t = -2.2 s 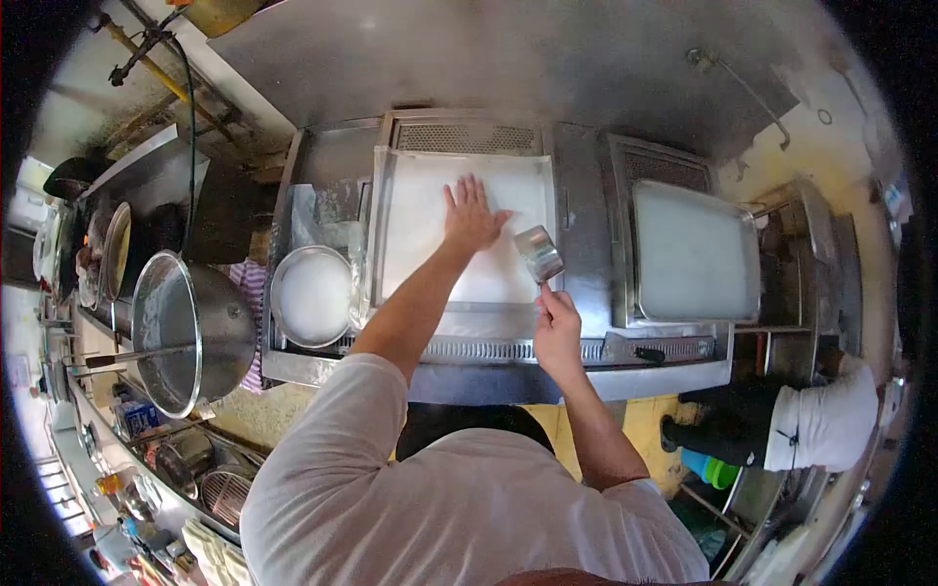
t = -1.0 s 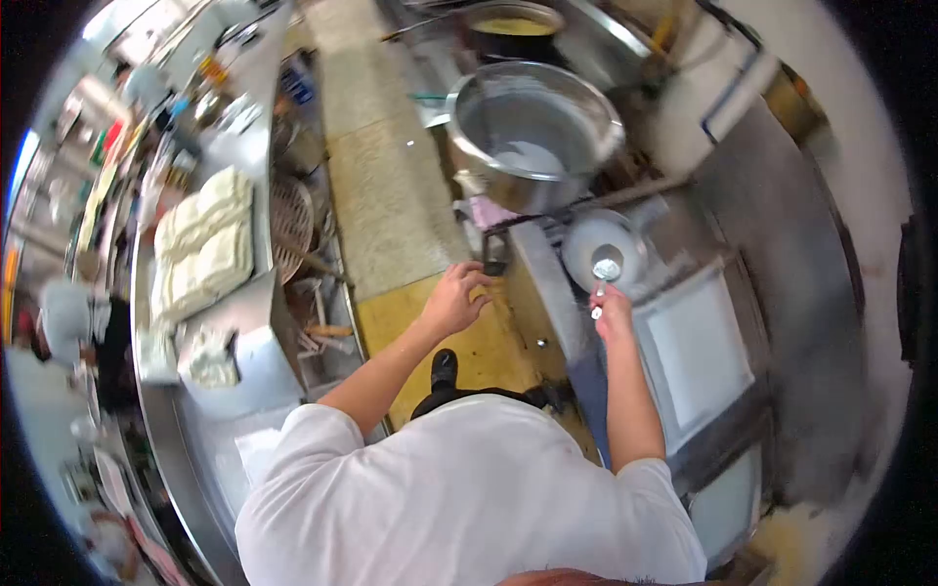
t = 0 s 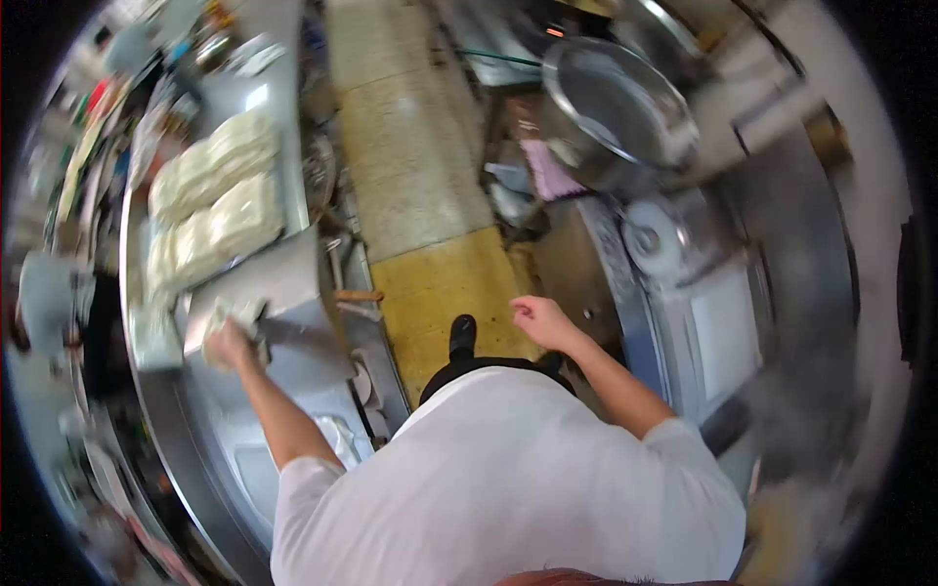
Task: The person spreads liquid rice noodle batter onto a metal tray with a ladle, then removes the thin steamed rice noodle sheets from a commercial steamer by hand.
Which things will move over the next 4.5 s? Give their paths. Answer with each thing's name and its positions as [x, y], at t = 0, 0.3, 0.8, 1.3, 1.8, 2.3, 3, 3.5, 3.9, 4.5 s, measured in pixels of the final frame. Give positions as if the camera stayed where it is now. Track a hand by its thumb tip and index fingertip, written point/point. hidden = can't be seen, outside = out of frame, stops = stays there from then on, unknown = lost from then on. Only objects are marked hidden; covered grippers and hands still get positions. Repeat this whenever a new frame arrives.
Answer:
steel steamer lid: [267, 322] [290, 333] [497, 361] [766, 339] [759, 346] [744, 340] [729, 319] stops
cream rag: [234, 330] [252, 339] [486, 344] [797, 335] [788, 342] [774, 333] [760, 312] [758, 314] [766, 321] [756, 314]
left hand: [230, 316]/[224, 328] [235, 329]/[237, 337] [438, 332]/[394, 320] [777, 301]/[781, 282] [779, 333]/[784, 318] [764, 331]/[769, 314] [665, 323]/[667, 309] [690, 320]/[695, 307] [695, 372]/[699, 361] [664, 329]/[667, 320]
right hand: [517, 318]/[513, 306] [574, 329]/[571, 318] [690, 400]/[693, 390] [677, 472]/[681, 465] [654, 486]/[653, 484] [678, 466]/[679, 464] [764, 311]/[771, 318] [763, 313]/[773, 318] [774, 325]/[777, 329] [767, 312]/[773, 315]

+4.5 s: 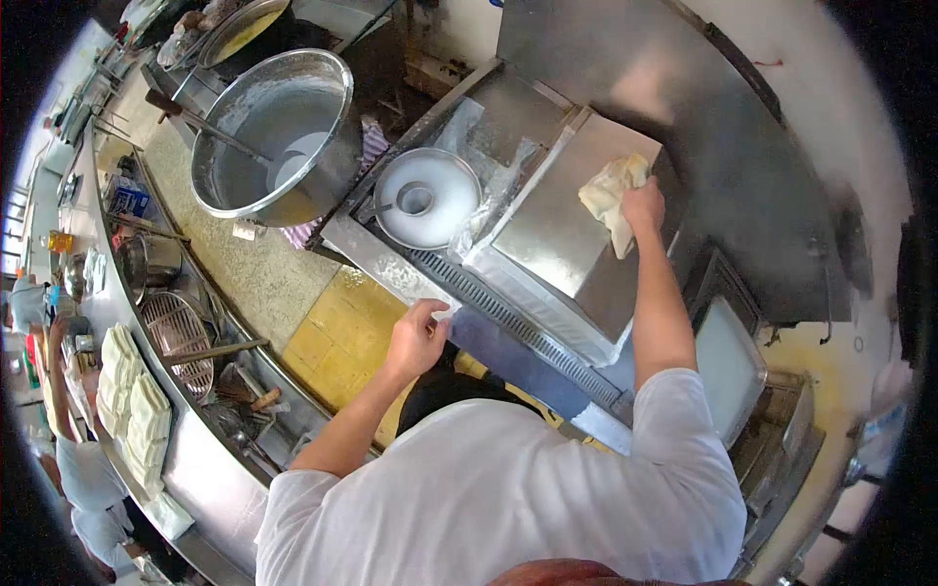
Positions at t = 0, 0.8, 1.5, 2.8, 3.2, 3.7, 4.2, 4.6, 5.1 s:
steel steamer lid: [589, 223] [648, 258] stops
white steaming cloth: hidden hidden outside outside outside outside outside outside [774, 522]
left hand: [445, 323]/[445, 309] [551, 375]/[553, 359] [510, 359]/[540, 350] outside [364, 580]/[365, 574] [399, 564]/[415, 558] [420, 553]/[424, 551] [624, 565]/[624, 565] [801, 470]/[820, 438]
right hand: [631, 184]/[646, 180] [691, 366]/[693, 370] [532, 421]/[524, 387] [330, 578]/[320, 584] [270, 507]/[271, 506] [352, 436]/[351, 436] [532, 502]/[527, 493] [595, 506]/[592, 496] [786, 482]/[790, 477]

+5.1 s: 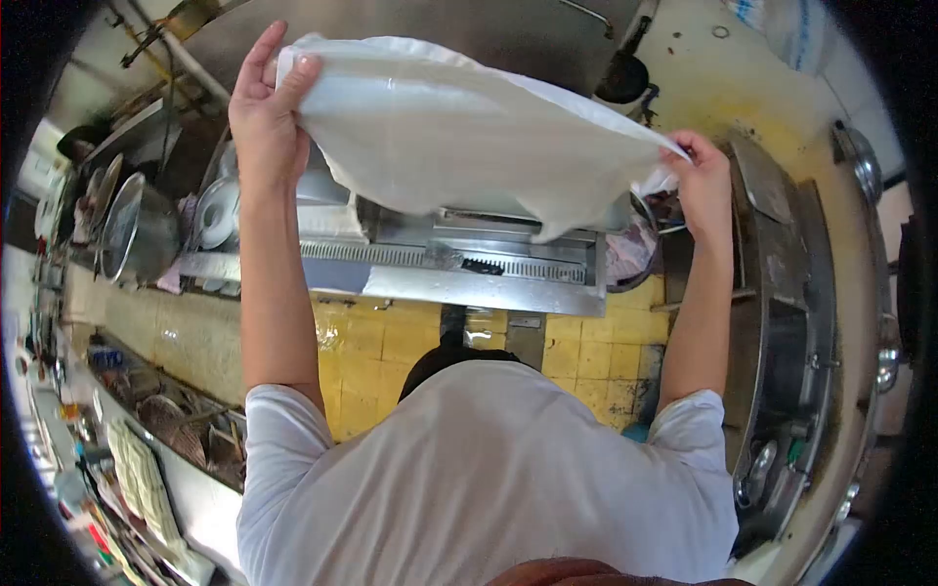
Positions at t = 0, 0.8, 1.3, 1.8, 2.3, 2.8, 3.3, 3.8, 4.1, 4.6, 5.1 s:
white steaming cloth: [469, 135] [497, 136] [514, 140] [569, 84] [571, 70] [553, 72] [540, 79] [548, 85] [551, 70] [529, 148] [531, 115]
left hand: [313, 57]/[292, 30] [476, 200]/[477, 193] [484, 204]/[480, 200] [546, 63]/[545, 59] [523, 38]/[524, 33] [504, 27]/[506, 22] [514, 33]/[514, 29] [533, 50]/[534, 46] [511, 32]/[510, 28] [489, 183]/[483, 187] [467, 67]/[471, 65]
right hand: [665, 153]/[661, 141] [539, 199]/[537, 182] [554, 195]/[546, 179] [550, 150]/[540, 146] [546, 160]/[537, 156] [555, 163]/[548, 160] [543, 163]/[538, 157] [544, 136]/[535, 132] [546, 141]/[540, 139] [577, 195]/[576, 193] [583, 181]/[577, 178]

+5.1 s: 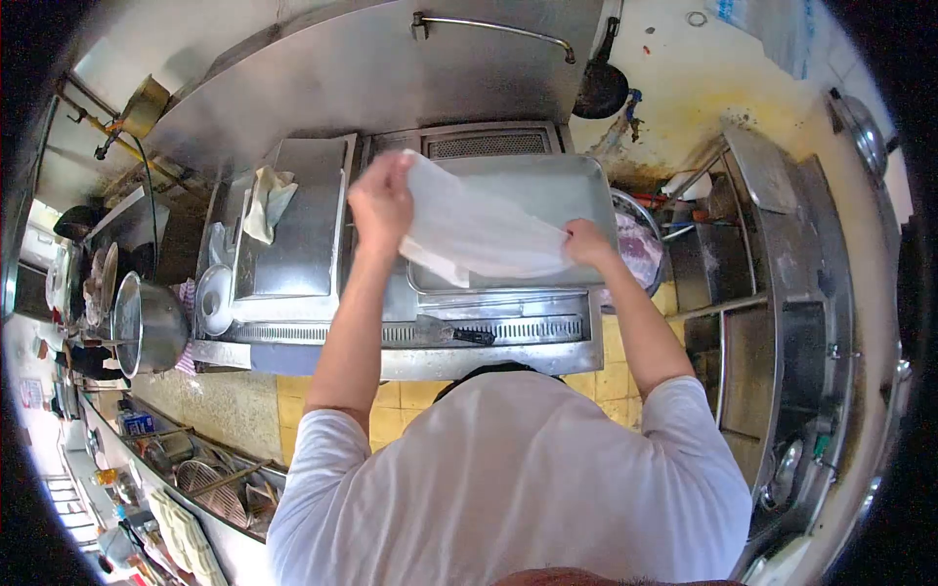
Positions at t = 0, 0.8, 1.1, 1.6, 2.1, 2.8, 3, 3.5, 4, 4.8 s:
white steaming cloth: [472, 227] [464, 212] [504, 254] [499, 259] [501, 258] [501, 258] [516, 241] [495, 260] [507, 259] [492, 257]
left hand: [402, 161]/[406, 156] [402, 146]/[407, 138] [481, 192]/[493, 185] [477, 191]/[492, 183] [490, 189]/[503, 184] [540, 219]/[534, 202] [551, 173]/[549, 160] [449, 232]/[438, 232] [520, 187]/[518, 181] [429, 220]/[420, 218]
right hand: [565, 235]/[559, 231] [523, 240]/[520, 232] [506, 213]/[495, 193] [497, 227]/[485, 212] [498, 236]/[494, 226] [544, 214]/[541, 204] [558, 171]/[546, 145] [566, 245]/[565, 243] [513, 202]/[504, 199] [564, 219]/[562, 223]

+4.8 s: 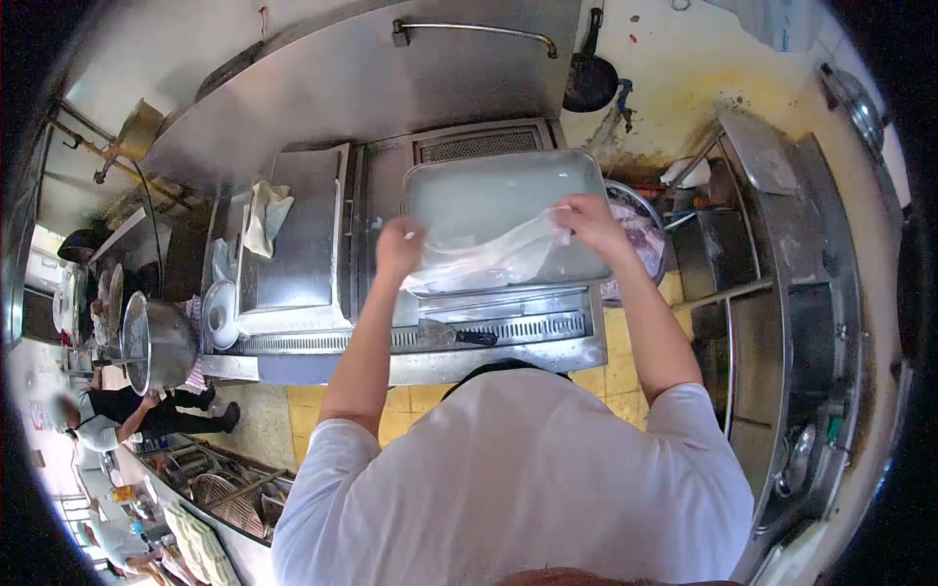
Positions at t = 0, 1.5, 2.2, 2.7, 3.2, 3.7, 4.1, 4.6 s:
white steaming cloth: [487, 258] [499, 252] [487, 246] [487, 262] [482, 261] [538, 226] [490, 220] [496, 200]
left hand: [423, 225]/[414, 223] [464, 273]/[457, 271] [436, 202]/[439, 197] [457, 220]/[464, 213] [478, 203]/[473, 209] [480, 260]/[470, 276] [333, 231]/[303, 249] [398, 135]/[385, 128]
right hand: [556, 216]/[555, 220] [550, 257]/[548, 255] [538, 223]/[529, 217] [492, 231]/[477, 215] [484, 226]/[485, 220] [609, 133]/[606, 137] [761, 133]/[746, 126] [602, 126]/[597, 130]

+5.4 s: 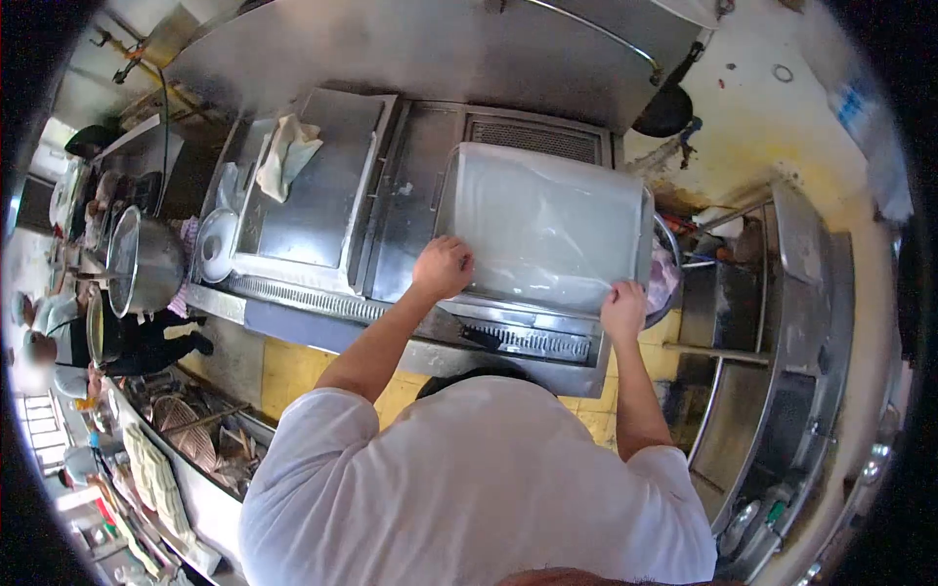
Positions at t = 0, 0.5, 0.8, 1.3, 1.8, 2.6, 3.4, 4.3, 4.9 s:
white steaming cloth: [545, 227] [547, 225] [548, 228] [547, 229] [549, 230] [545, 232] [552, 233] [525, 263] hidden
left hand: [468, 259]/[464, 259] [469, 258]/[465, 258] [469, 259]/[465, 259] [469, 258]/[465, 260] [469, 259]/[466, 257] [462, 256]/[464, 251] [458, 261]/[458, 256] [354, 409]/[351, 403] [263, 509]/[261, 507]
right hand: [614, 293]/[614, 287] [614, 291]/[615, 288] [612, 291]/[614, 290] [613, 292]/[614, 289] [613, 292]/[614, 289] [612, 294]/[613, 294] [593, 304]/[596, 297] [423, 324]/[422, 297] [251, 489]/[245, 483]

